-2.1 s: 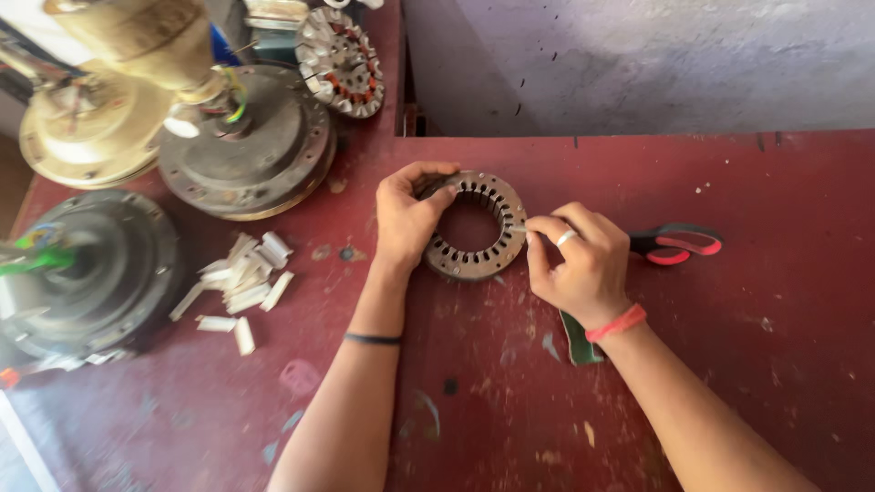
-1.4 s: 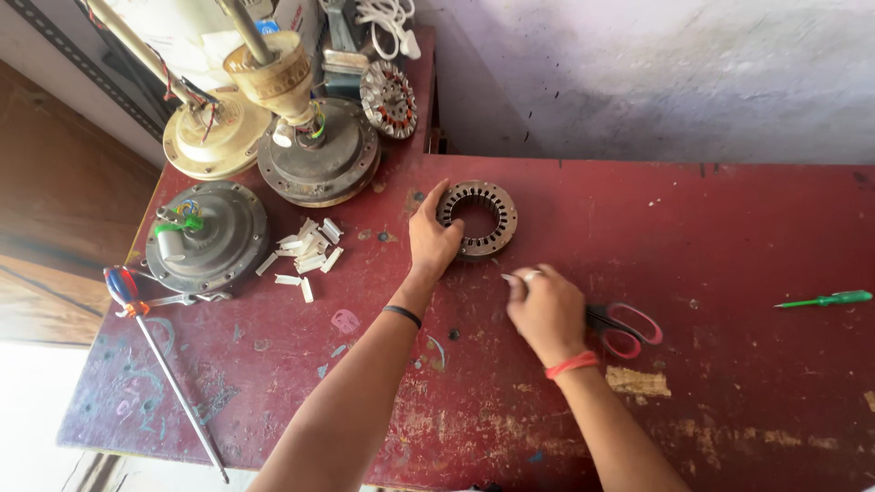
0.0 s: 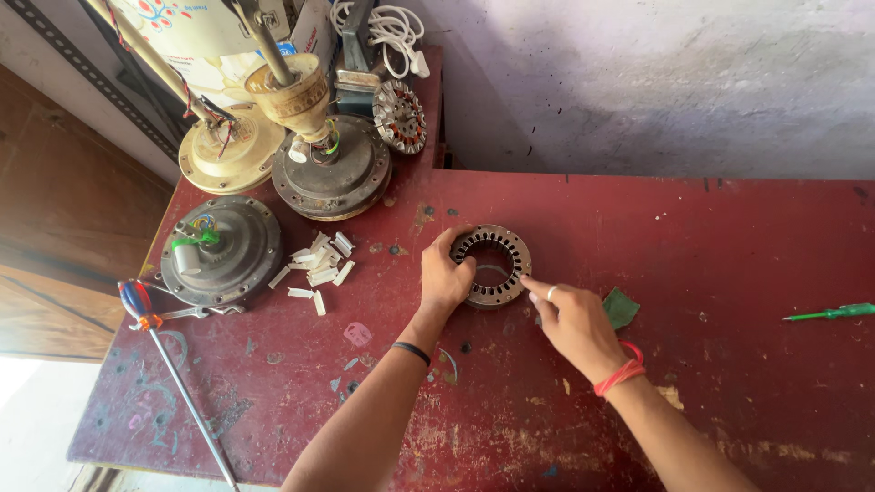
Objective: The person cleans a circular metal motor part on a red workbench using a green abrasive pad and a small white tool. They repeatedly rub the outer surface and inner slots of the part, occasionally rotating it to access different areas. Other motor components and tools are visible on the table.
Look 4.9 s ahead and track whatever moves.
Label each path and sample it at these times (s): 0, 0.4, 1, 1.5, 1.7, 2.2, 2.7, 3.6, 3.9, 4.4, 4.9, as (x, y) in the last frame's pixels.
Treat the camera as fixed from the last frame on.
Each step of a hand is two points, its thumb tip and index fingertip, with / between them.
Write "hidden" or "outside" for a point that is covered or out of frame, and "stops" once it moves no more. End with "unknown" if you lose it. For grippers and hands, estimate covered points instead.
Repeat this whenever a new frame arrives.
scissors with red and black handles: (581, 331) (581, 350) (577, 359) (591, 334) (591, 337) (582, 337) (584, 350) (590, 331) (590, 325) (587, 333) (581, 343)

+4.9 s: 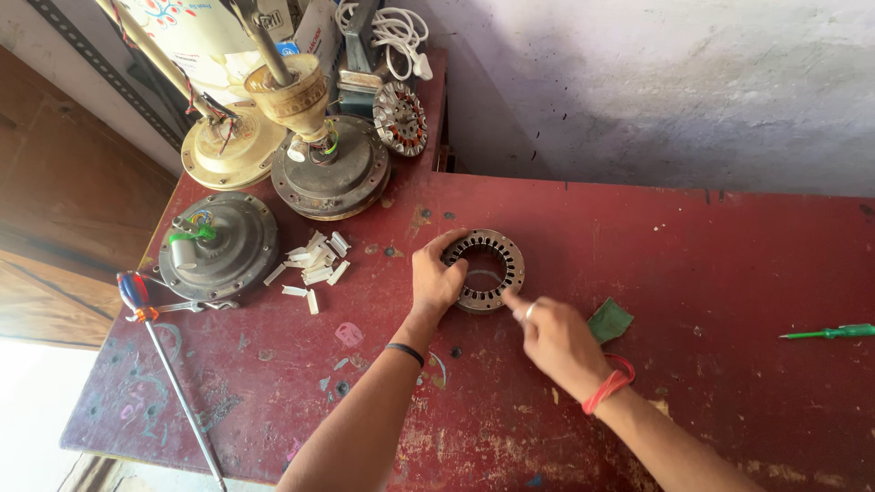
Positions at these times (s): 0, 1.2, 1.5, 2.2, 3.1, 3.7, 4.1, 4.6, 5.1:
scissors with red and black handles: (569, 347) (571, 343) (565, 356) (578, 346) (563, 364) (568, 360) (572, 346) (578, 346) (575, 354)
right hand: (530, 314)/(511, 291) (532, 317)/(513, 288) (528, 317)/(510, 289) (536, 326)/(516, 296) (530, 327)/(512, 299) (535, 328)/(513, 293) stops

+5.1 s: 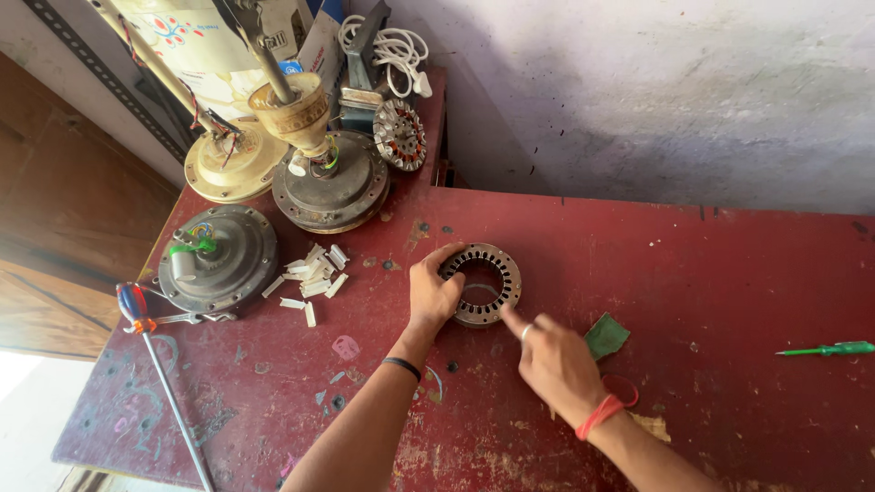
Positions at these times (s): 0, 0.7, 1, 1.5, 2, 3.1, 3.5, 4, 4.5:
right hand: (535, 340)/(511, 305) (534, 332)/(513, 301) (536, 328)/(516, 302) (542, 321)/(523, 297) (536, 318)/(517, 289) (530, 331)/(513, 303) (530, 323)/(515, 297) (525, 334)/(521, 331) (525, 332)/(506, 306)

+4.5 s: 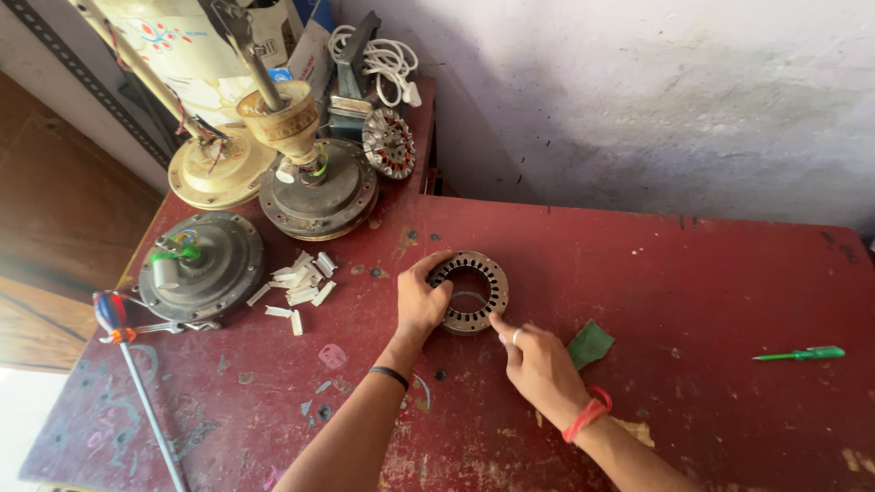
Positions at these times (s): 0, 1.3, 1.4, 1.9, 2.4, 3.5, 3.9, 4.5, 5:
scissors with red and black handles: (550, 374) (545, 357) (550, 356) (558, 348) (562, 335) (555, 340) (554, 354) (544, 359) (557, 356)
right hand: (514, 334)/(495, 309) (497, 320)/(487, 297) (498, 323)/(489, 300) (514, 321)/(495, 298) (517, 318)/(497, 298) (507, 310)/(495, 288) (508, 314)/(496, 294) (502, 317)/(489, 297) (509, 311)/(497, 293)

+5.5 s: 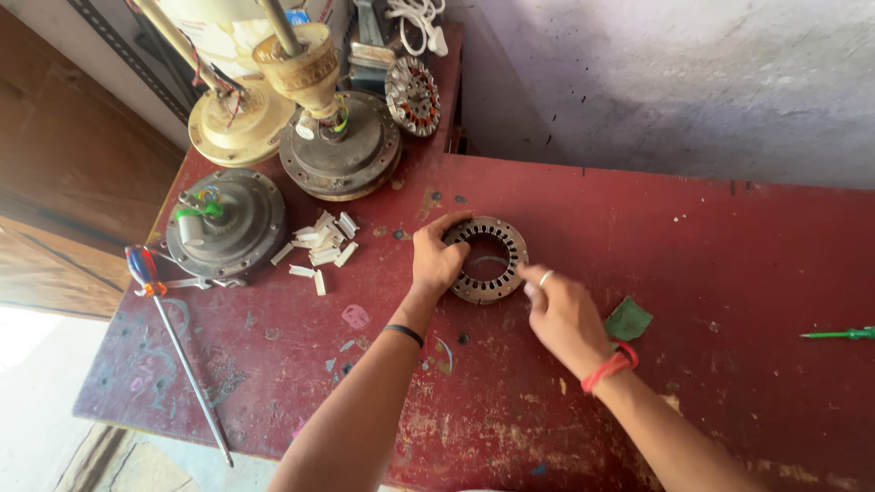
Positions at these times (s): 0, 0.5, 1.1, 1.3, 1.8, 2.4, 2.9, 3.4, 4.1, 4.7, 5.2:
scissors with red and black handles: (576, 327) (567, 335) (578, 326) (585, 317) (579, 330) (584, 319) (577, 333) (586, 319) (588, 329) (589, 333) (600, 317)
right hand: (531, 292)/(517, 272) (521, 297)/(508, 278) (528, 293)/(513, 275) (535, 293)/(521, 277) (532, 297)/(513, 276) (531, 293)/(517, 274) (536, 301)/(517, 279) (527, 281)/(526, 274) (531, 288)/(531, 295) (531, 289)/(529, 296) (524, 276)/(538, 287)

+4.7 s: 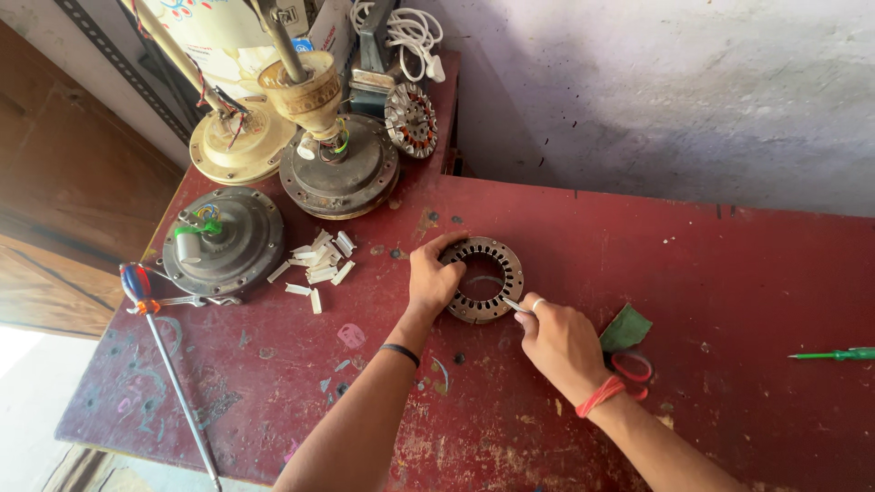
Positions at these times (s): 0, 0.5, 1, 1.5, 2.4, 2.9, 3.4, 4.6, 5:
scissors with red and black handles: (585, 348) (596, 333) (603, 327) (604, 327) (604, 329) (608, 332) (603, 339) (602, 336) (598, 342)
right hand: (528, 305)/(527, 311) (521, 291)/(535, 302) (515, 287)/(536, 300) (520, 286)/(544, 303) (521, 291)/(540, 306) (518, 292)/(540, 303) (516, 295)/(538, 309) (517, 291)/(536, 304) (516, 288)/(535, 300)

